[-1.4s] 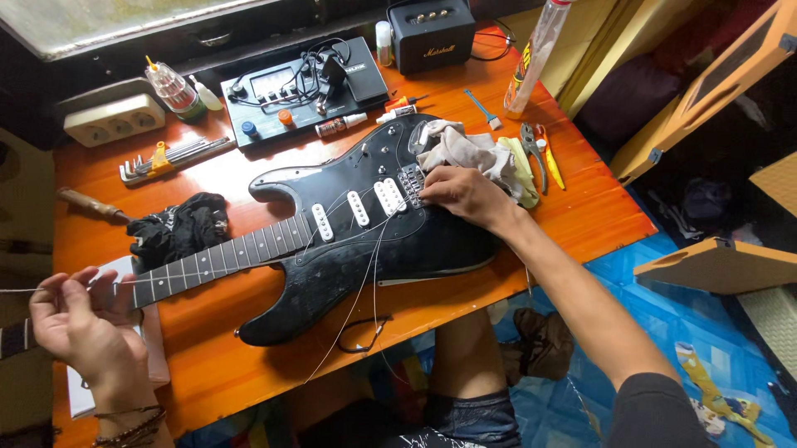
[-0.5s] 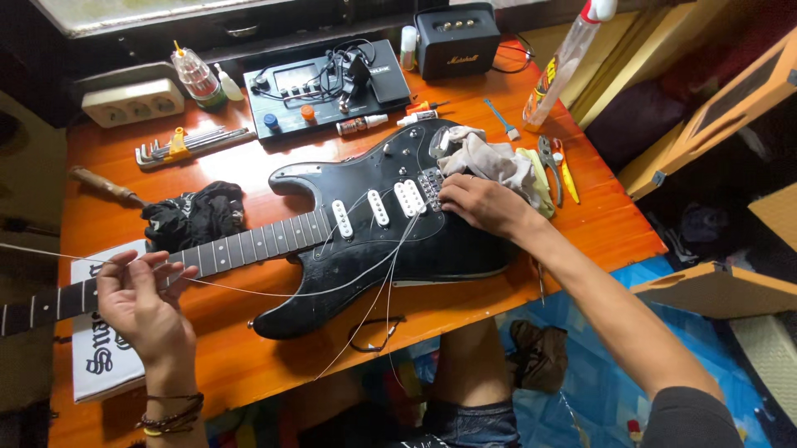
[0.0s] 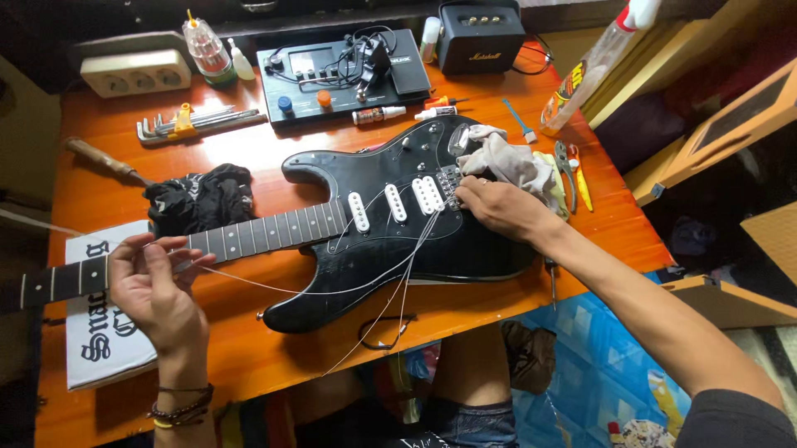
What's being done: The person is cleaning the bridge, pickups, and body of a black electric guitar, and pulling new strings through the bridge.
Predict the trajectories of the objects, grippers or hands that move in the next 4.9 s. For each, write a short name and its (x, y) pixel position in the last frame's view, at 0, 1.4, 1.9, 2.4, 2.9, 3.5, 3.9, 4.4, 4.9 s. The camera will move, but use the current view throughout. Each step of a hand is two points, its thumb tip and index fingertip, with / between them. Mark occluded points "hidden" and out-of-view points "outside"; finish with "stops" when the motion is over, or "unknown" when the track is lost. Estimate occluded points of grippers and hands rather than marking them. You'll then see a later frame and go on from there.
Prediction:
metal guitar strings: (336, 291) (338, 310) (343, 316) (343, 315) (343, 316) (343, 320) (343, 319) (345, 319) (350, 321)
left hand: (150, 243)/(150, 240) (199, 243)/(200, 234) (210, 249)/(210, 240) (217, 256)/(217, 245) (220, 256)/(221, 245) stops

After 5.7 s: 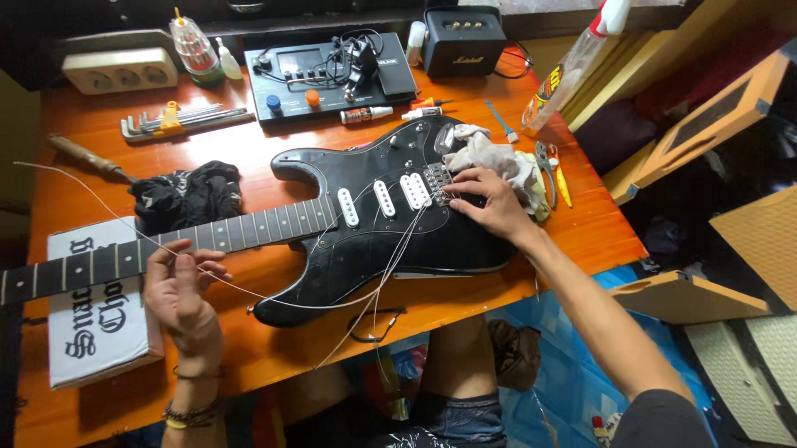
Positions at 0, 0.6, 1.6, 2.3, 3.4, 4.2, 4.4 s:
metal guitar strings: (342, 304) (361, 291) (354, 310) (358, 320) (374, 323) (389, 279) (406, 272)
left hand: (180, 254)/(187, 244) (165, 269)/(171, 261) (186, 290)/(191, 274) (203, 292)/(208, 276) (138, 356)/(156, 355) unknown
right hand: (449, 203)/(444, 190) (453, 203)/(447, 191) (451, 206)/(448, 194) (452, 207)/(449, 204) (456, 203)/(452, 190) (430, 196)/(426, 193) (432, 203)/(431, 201)

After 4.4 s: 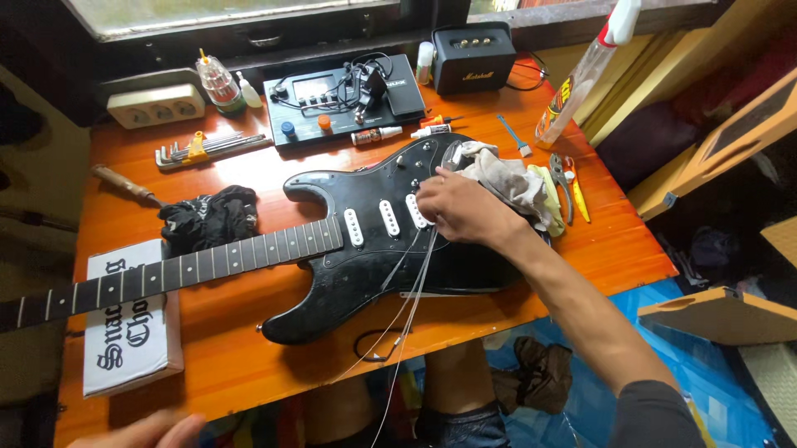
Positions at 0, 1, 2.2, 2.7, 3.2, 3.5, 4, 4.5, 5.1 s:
metal guitar strings: (412, 292) (460, 249) (463, 236) (473, 219) (514, 203) (540, 186) (581, 176) (571, 184) (565, 202)
left hand: (190, 417)/(207, 392) (454, 271)/(451, 250) (493, 307)/(489, 310) (552, 273)/(557, 286) (628, 283)/(639, 280) (651, 283)/(658, 286) (558, 215)/(546, 170) (548, 199)/(541, 200) (536, 219)/(541, 198)
right hand: (438, 223)/(437, 221) (477, 317)/(468, 300) (459, 282)/(445, 276) (477, 229)/(487, 235) (534, 201)/(535, 216) (568, 172)/(573, 199) (607, 168)/(621, 192) (595, 175)/(594, 189) (573, 194)/(576, 202)

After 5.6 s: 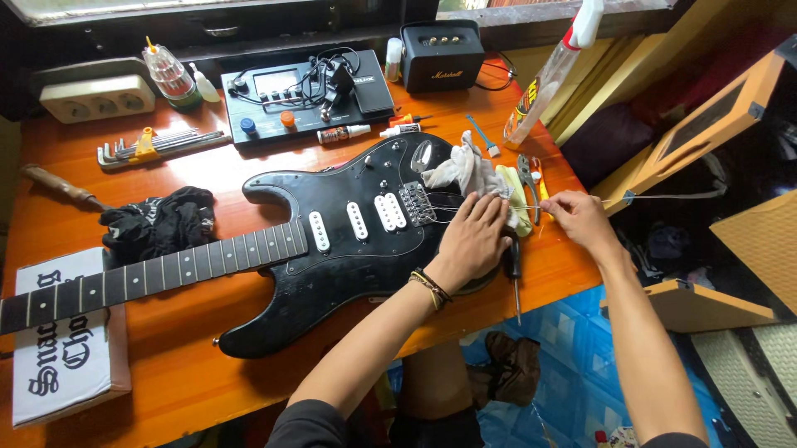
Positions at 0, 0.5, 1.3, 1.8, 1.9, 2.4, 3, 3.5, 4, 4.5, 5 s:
metal guitar strings: (533, 207) (561, 204) stops
black-handled screwdriver: (514, 269) (514, 269) (514, 269) (514, 269) (514, 269) (514, 269) (514, 269) (544, 265) (520, 269) (513, 224) (530, 228)
right hand: (541, 203)/(543, 209) (503, 206)/(493, 191) (491, 214)/(493, 189) (486, 214)/(479, 192) (486, 214)/(478, 192) (500, 226)/(500, 205) (548, 265)/(546, 254) (517, 260)/(523, 252) (511, 263)/(525, 255) (518, 219)/(522, 200) (528, 220)/(531, 216)

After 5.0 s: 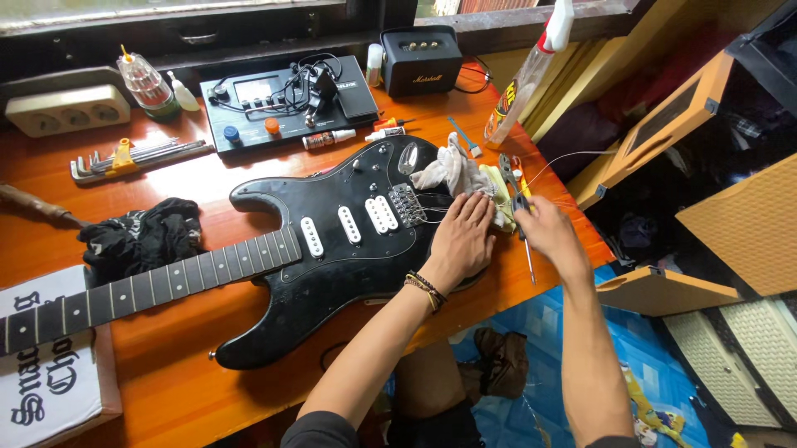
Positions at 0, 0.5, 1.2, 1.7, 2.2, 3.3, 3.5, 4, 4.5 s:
white rag: (451, 169) (451, 169) (441, 166) (490, 146) (483, 136) (461, 158) stops
black patterned cloth: (142, 235) (142, 235) (142, 235) (142, 235) (142, 235) (142, 235) (142, 235) (142, 233) (346, 78)
black-handled screwdriver: (521, 221) (503, 260) (504, 270) stops
right hand: (513, 215)/(516, 212) (499, 264)/(509, 245) (438, 183)/(453, 156) (494, 138)/(495, 125) (482, 131)/(491, 112) (400, 156)/(390, 141) (246, 191)/(229, 169) (158, 225)/(148, 206) (389, 54)/(389, 44)

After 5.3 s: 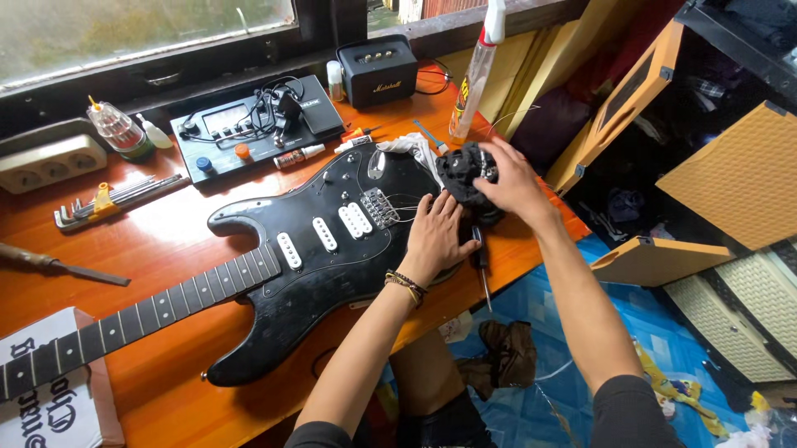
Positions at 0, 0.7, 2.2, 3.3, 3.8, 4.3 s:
yellow cloth: hidden hidden hidden (475, 152) (464, 176) (478, 192)
right hand: (473, 187)/(476, 155) (469, 195)/(456, 168) (448, 162)/(450, 155) (509, 140)/(509, 146) (471, 197)/(467, 183) (468, 179)/(468, 175)

